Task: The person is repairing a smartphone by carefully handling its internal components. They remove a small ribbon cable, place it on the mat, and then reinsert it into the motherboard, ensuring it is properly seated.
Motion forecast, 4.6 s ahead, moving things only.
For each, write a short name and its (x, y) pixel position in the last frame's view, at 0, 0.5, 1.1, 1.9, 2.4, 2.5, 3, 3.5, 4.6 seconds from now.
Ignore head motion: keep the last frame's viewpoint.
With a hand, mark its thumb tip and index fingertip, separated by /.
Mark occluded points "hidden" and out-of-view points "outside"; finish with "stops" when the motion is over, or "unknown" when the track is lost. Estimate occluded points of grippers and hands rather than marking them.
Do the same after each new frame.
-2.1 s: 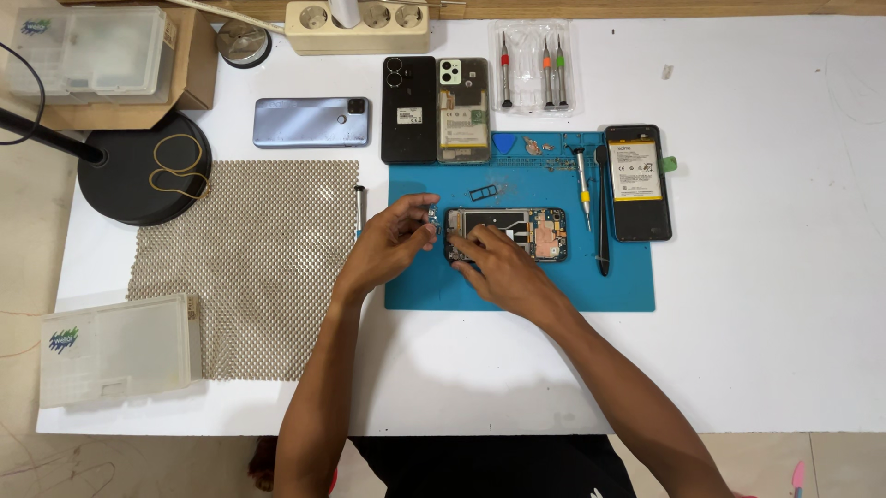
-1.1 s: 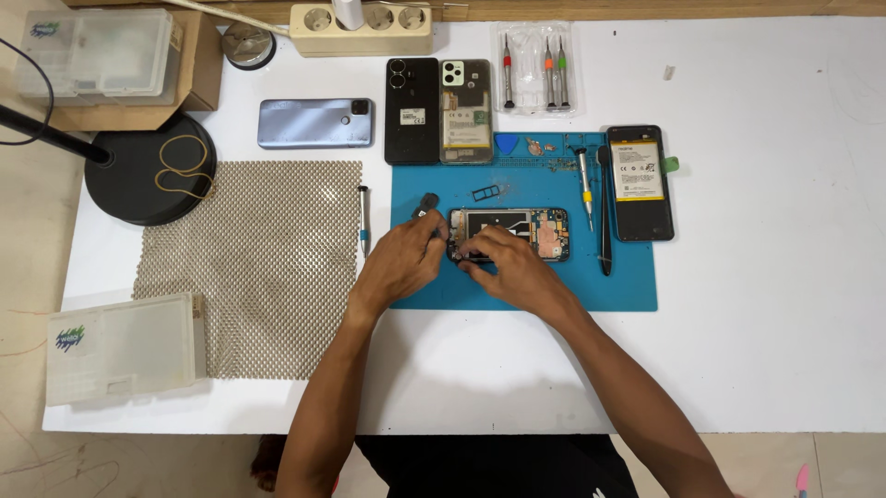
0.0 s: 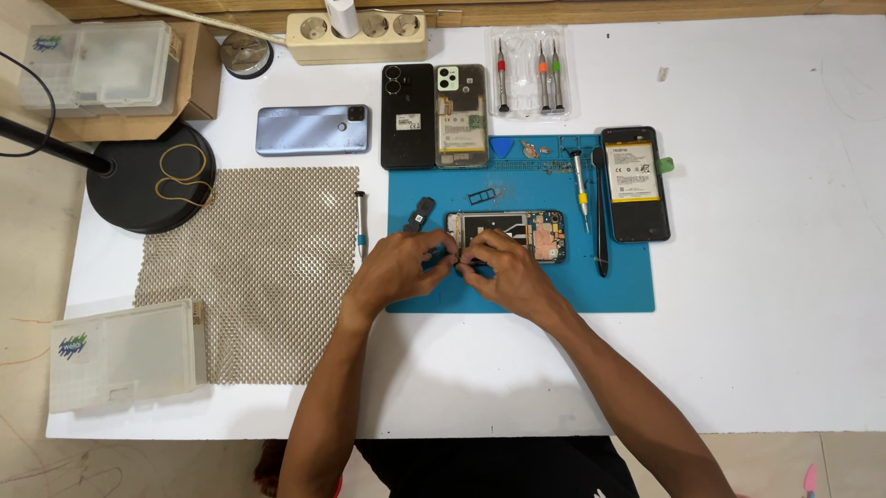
left hand: (448, 261)/(449, 251) (439, 268)/(450, 253) (436, 270)/(444, 248) (451, 260)/(445, 262) (451, 257)/(446, 259) (448, 258)/(447, 258) (444, 261)/(450, 257) (439, 242)/(446, 235) (440, 253)/(447, 234)

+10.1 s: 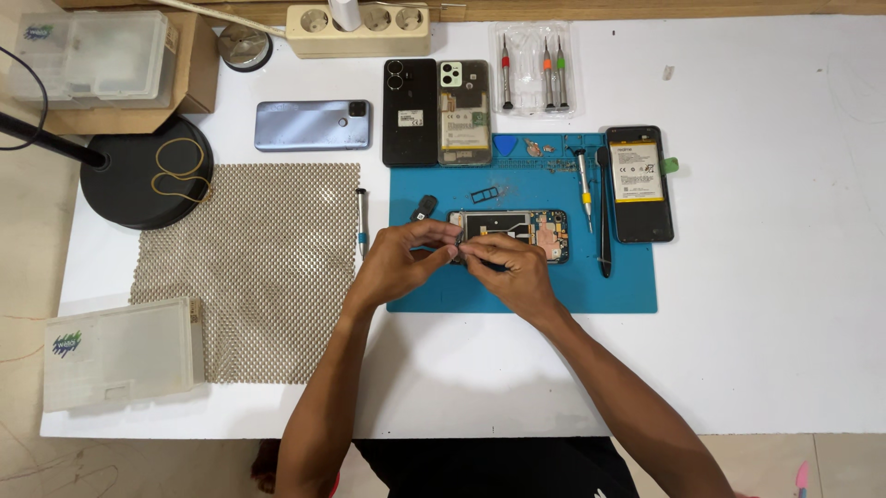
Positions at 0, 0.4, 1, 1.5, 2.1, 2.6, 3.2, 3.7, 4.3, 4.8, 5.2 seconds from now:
right hand: (468, 259)/(462, 247) (467, 257)/(466, 246) (465, 255)/(472, 243) (466, 253)/(474, 240) stops

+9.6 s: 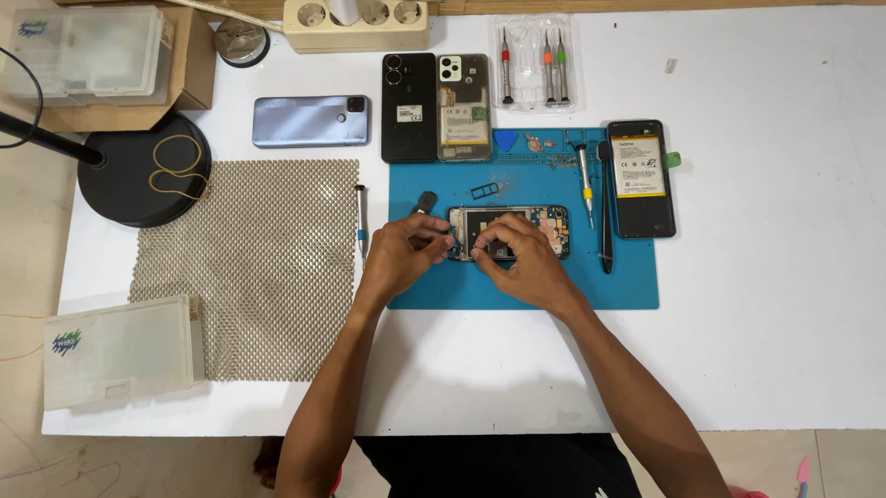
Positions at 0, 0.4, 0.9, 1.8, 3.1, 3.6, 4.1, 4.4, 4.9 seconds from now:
left hand: (451, 240)/(444, 228) (450, 238)/(444, 227) (451, 239)/(447, 226) (451, 241)/(447, 224) (451, 240)/(442, 242) stops
right hand: (475, 259)/(481, 252) (476, 259)/(483, 252) (475, 260)/(482, 253) (472, 267)/(459, 242) (476, 266)/(459, 249) (481, 255)/(469, 245) (483, 259)/(465, 251) stops

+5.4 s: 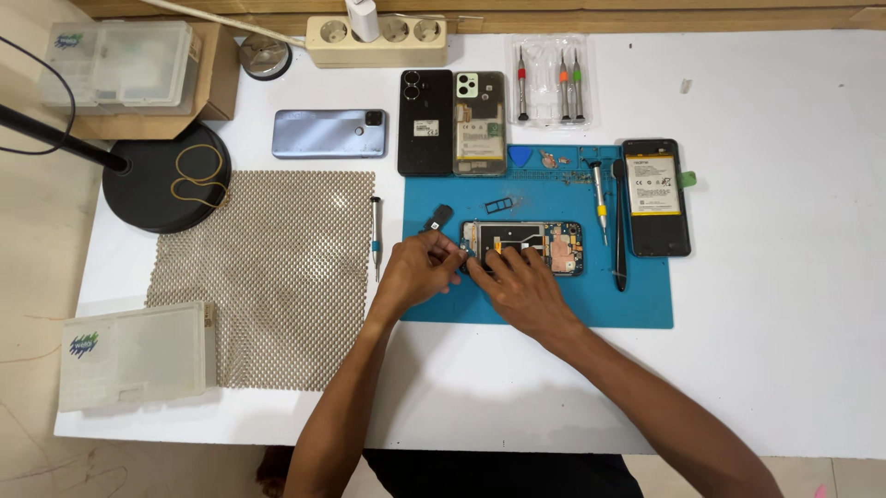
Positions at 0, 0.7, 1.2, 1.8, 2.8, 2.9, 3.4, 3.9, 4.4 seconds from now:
left hand: (462, 254)/(456, 257) (464, 256)/(457, 257) (463, 252)/(457, 254) (462, 246)/(453, 249) (465, 253)/(454, 256) (464, 250)/(453, 257) (466, 271)/(464, 264) (471, 265)/(470, 261) (473, 262)/(473, 252)
right hand: (491, 276)/(475, 258) (508, 269)/(481, 260) (498, 276)/(476, 260) (500, 276)/(475, 265) (505, 277)/(477, 269) (506, 274)/(477, 267) (509, 274)/(489, 269) (500, 283)/(483, 278) (496, 287)/(477, 271)

